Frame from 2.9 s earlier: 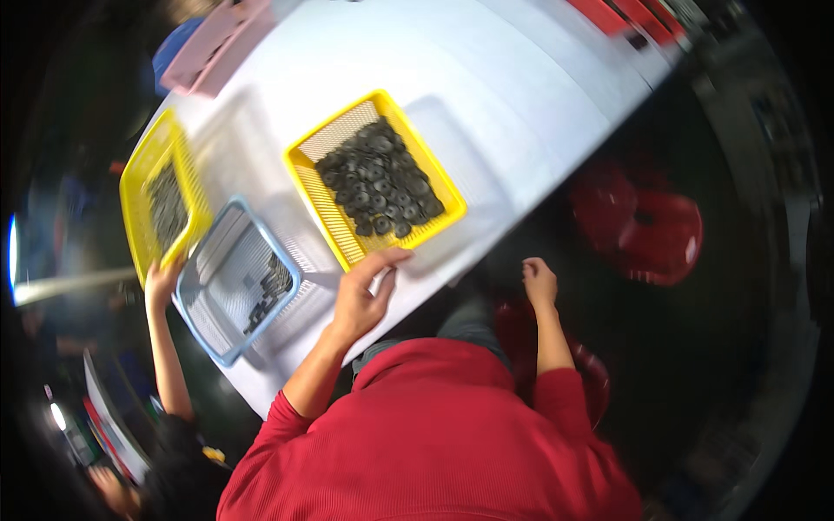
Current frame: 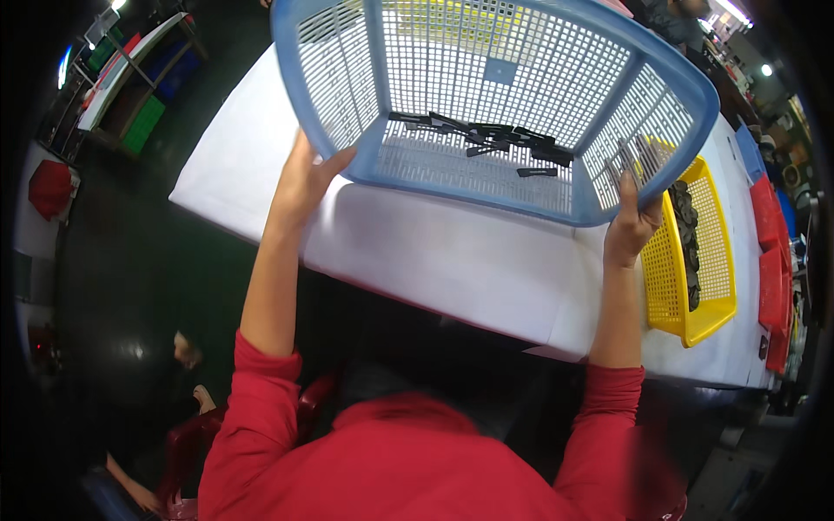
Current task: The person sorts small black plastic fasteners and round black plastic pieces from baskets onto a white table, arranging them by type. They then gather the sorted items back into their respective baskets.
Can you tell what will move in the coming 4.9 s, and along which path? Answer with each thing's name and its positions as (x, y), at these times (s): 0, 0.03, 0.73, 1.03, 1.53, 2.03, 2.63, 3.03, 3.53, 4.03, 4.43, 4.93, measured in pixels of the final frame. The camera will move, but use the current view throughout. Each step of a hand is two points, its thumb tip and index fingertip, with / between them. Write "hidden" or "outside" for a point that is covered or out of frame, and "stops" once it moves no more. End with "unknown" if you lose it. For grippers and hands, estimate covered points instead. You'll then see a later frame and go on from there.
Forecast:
blue plastic basket: (489, 111) (489, 112) (461, 97) (325, 70) (286, 128) (298, 144) stops
black slotted plastic fastener: hidden hidden hidden hidden (546, 203) (540, 248) stops
black slotted plastic fastener: hidden hidden (520, 240) (520, 240) (520, 240) (520, 240) (518, 243) (504, 249) stops
black slotted plastic fastener: hidden hidden (503, 200) (503, 200) (503, 200) (503, 200) (484, 221) (473, 227) stops
black slotted plastic fastener: hidden hidden (517, 202) (517, 202) (517, 202) (517, 202) (517, 202) (517, 202) (513, 225) (515, 240) stops
black slotted plastic fastener: hidden hidden hidden hidden hidden hidden hidden (478, 173) (467, 191) (485, 211) stops
black slotted plastic fastener: hidden hidden hidden hidden hidden hidden hidden hidden (530, 201) (536, 205) (524, 228) (525, 227)
black slotted plastic fastener: hidden hidden hidden hidden hidden hidden hidden hidden (488, 188) (485, 186) (489, 192) (502, 210)
left hand: (340, 152)/(332, 118) (349, 146)/(344, 114) (337, 109)/(336, 94) (293, 126)/(258, 109) (184, 179)/(194, 188) (403, 204)/(412, 184) (466, 224)/(467, 213) (473, 177)/(473, 167) (471, 195)/(474, 188) (481, 185)/(486, 177) (484, 190)/(486, 183) (493, 207)/(501, 198)
right hand: (627, 177)/(636, 161) (626, 178)/(635, 163) (583, 174)/(608, 141) (559, 188)/(563, 160) (560, 203)/(557, 196) (558, 229)/(556, 222) (532, 235)/(520, 223) (518, 239)/(521, 232) (530, 233)/(532, 229) (543, 218)/(551, 212) (548, 232)/(549, 230) (547, 210)/(550, 201)

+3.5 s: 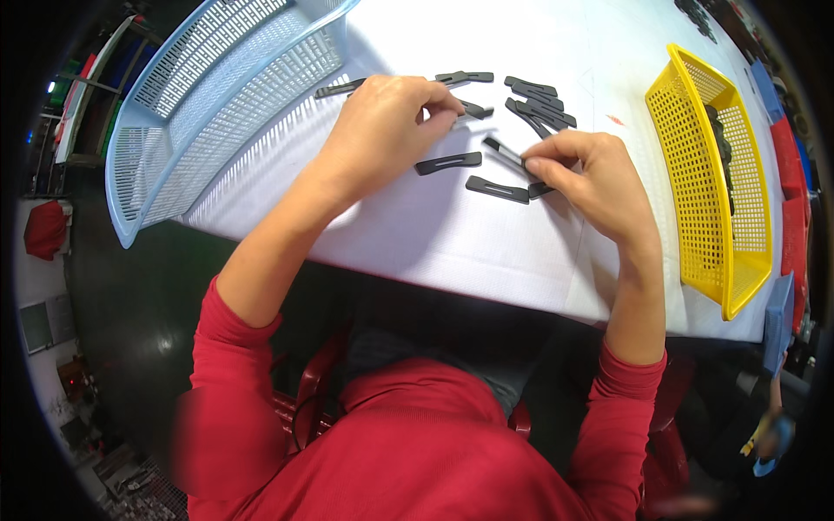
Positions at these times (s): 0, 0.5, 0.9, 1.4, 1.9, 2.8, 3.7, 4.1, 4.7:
black slotted plastic fastener: (508, 155) (512, 175) stops
black slotted plastic fastener: (437, 115) (462, 138) stops
black slotted plastic fastener: (529, 120) (538, 125) (524, 158) stops
black slotted plastic fastener: (469, 108) (465, 105) (471, 112) (492, 135) (478, 125) stops
black slotted plastic fastener: hidden hidden (541, 119) (535, 117) (542, 117) (545, 108) (447, 92) (397, 136) (379, 205)
left hand: (447, 119)/(450, 109) (460, 105)/(466, 94) (465, 111)/(467, 101) (479, 132)/(488, 119) (466, 109)/(475, 98) (490, 75)/(514, 66) (438, 38)/(487, 69) (346, 40)/(408, 23) (322, 100)/(370, 70)
right hand: (533, 163)/(536, 158) (550, 142)/(558, 134) (558, 160)/(559, 158) (553, 132)/(557, 120) (558, 130)/(562, 124) (544, 118)/(540, 128) (447, 121)/(448, 113) (413, 162)/(404, 123) (413, 249)/(393, 203)

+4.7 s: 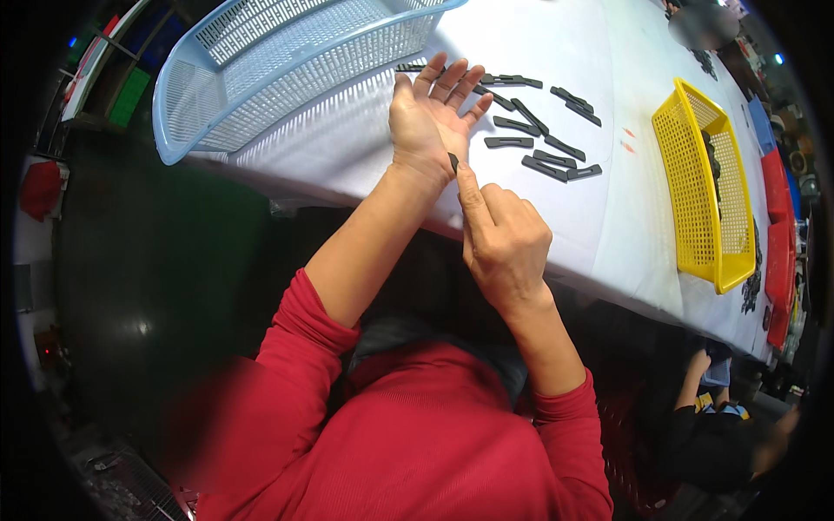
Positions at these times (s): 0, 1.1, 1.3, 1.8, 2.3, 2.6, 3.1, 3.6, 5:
black slotted plastic fastener: (545, 169) (545, 169) (545, 169) (545, 169) (545, 169) (545, 169) (545, 168) (459, 164) (438, 193)
black slotted plastic fastener: (453, 163) (450, 157) (454, 166) (454, 157) (542, 137) (580, 131) (576, 137) stops
left hand: (400, 75)/(447, 59) (388, 72)/(422, 60) (388, 71)/(421, 59) (386, 74)/(418, 60) (404, 64)/(430, 54) (426, 46)/(440, 38) (433, 55)/(453, 51) (367, 95)/(390, 72) (346, 107)/(377, 82)
right hand: (472, 209)/(465, 164) (467, 203)/(462, 158) (465, 204)/(462, 170) (465, 200)/(462, 159) (528, 190)/(528, 162) (587, 146)/(584, 145) (552, 182)/(560, 173) (478, 195)/(475, 153) (452, 231)/(451, 194)

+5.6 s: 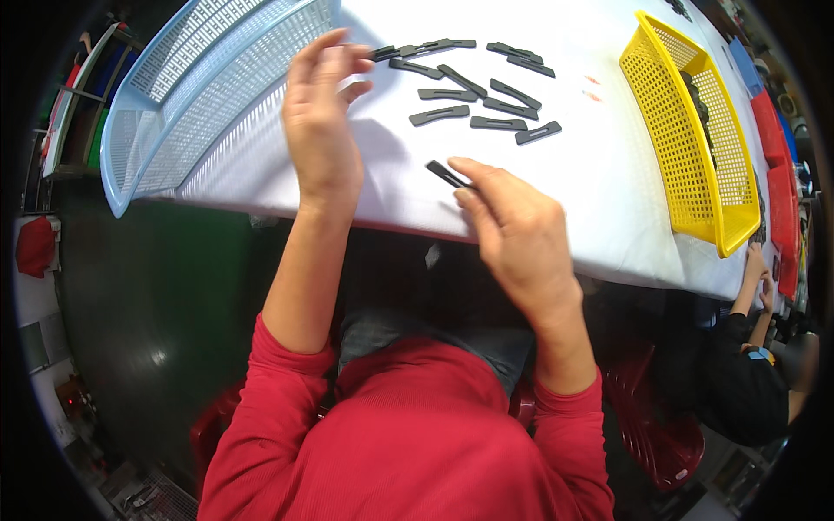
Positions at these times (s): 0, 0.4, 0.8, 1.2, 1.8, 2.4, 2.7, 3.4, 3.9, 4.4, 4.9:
black slotted plastic fastener: (450, 176) (493, 175) (494, 167) (495, 160) (496, 150) stops
black slotted plastic fastener: (511, 109) (515, 110) (556, 142) (569, 176) (503, 173) stops
black slotted plastic fastener: (463, 81) (463, 81) (463, 81) (463, 81) (463, 81) (463, 81) (463, 81) (463, 81) (463, 81) (459, 77) (455, 99)
black slotted plastic fastener: (530, 66) (530, 66) (530, 66) (530, 66) (532, 68) (516, 91) stops
black slotted plastic fastener: hidden hidden hidden hidden (521, 58) (518, 58) (527, 73) (525, 86) (534, 87) hidden hidden
black slotted plastic fastener: hidden hidden hidden (461, 43) (461, 43) (461, 43) (457, 43) (487, 64) (469, 58) stops
left hand: (340, 58)/(356, 41) (494, 106)/(490, 94) (556, 152)/(557, 144) (541, 189)/(548, 172) (494, 149)/(497, 132) (432, 31)/(436, 21) (434, 52)/(437, 36) (477, 62)/(480, 52) (461, 50)/(460, 43) (412, 50)/(414, 40) (393, 97)/(397, 85)
right hand: (460, 199)/(455, 173) (509, 171)/(509, 156) (581, 59)/(585, 32) (604, 61)/(604, 31) (552, 82)/(553, 71) (535, 69)/(539, 63) (537, 70)/(542, 65) (541, 89)/(549, 81) (538, 66)/(538, 63) (477, 87)/(483, 86) (472, 101)/(475, 96)

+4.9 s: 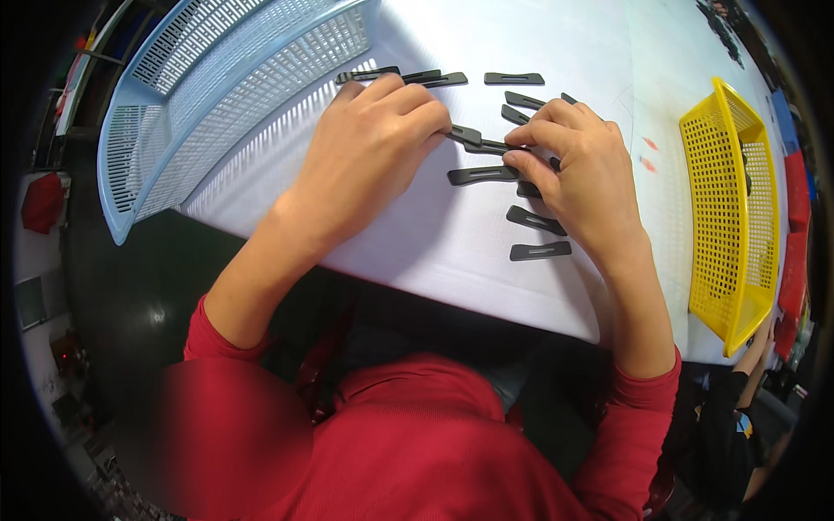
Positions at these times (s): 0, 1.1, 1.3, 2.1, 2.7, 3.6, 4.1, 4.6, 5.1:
blue plastic basket: (232, 98) (232, 98) (232, 98) (232, 98) (143, 169) (388, 311) (393, 305) (398, 302) (300, 343)
left hand: (430, 134)/(436, 121) (440, 94)/(444, 80) (360, 82)/(361, 68) (362, 91)/(366, 80) (138, 279)/(133, 256) (373, 376)/(385, 369) (386, 372)/(393, 364) (392, 371)/(400, 361) (301, 403)/(310, 398)
right hand: (520, 150)/(524, 145) (497, 161)/(502, 155) (457, 72)/(453, 68) (548, 50)/(539, 41) (572, 118)/(581, 77) (425, 129)/(450, 72) (378, 348)/(360, 296) (352, 175)/(355, 111) (383, 372)/(346, 337)

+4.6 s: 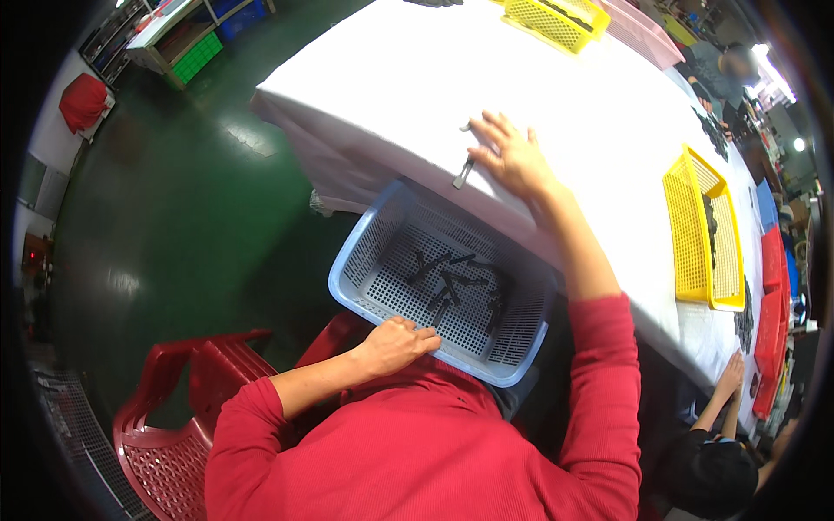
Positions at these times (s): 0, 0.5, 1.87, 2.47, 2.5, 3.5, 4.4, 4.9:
blue plastic basket: (443, 284) (351, 286) (428, 7) stops
yellow plastic basket: (704, 228) (704, 228) (702, 239) (674, 194) (670, 189) (629, 112) (626, 105) (621, 103)
pile of round black plastic pieces: (710, 228) (710, 228) (704, 238) (669, 189) (666, 185) (605, 124) stops
left hand: (419, 347)/(429, 339) (321, 350)/(334, 346) (376, 25)/(388, 12) (575, 74)/(573, 81) (592, 82)/(585, 92) (563, 85)/(543, 69) (588, 98)/(551, 73) (591, 103)/(555, 76)
right hand: (468, 154)/(475, 122) (472, 271)/(467, 219) (735, 291)/(753, 290) (715, 267)/(720, 254) (714, 257)/(720, 243) (678, 159)/(677, 161) (685, 145)/(685, 142) (687, 143)/(684, 141)

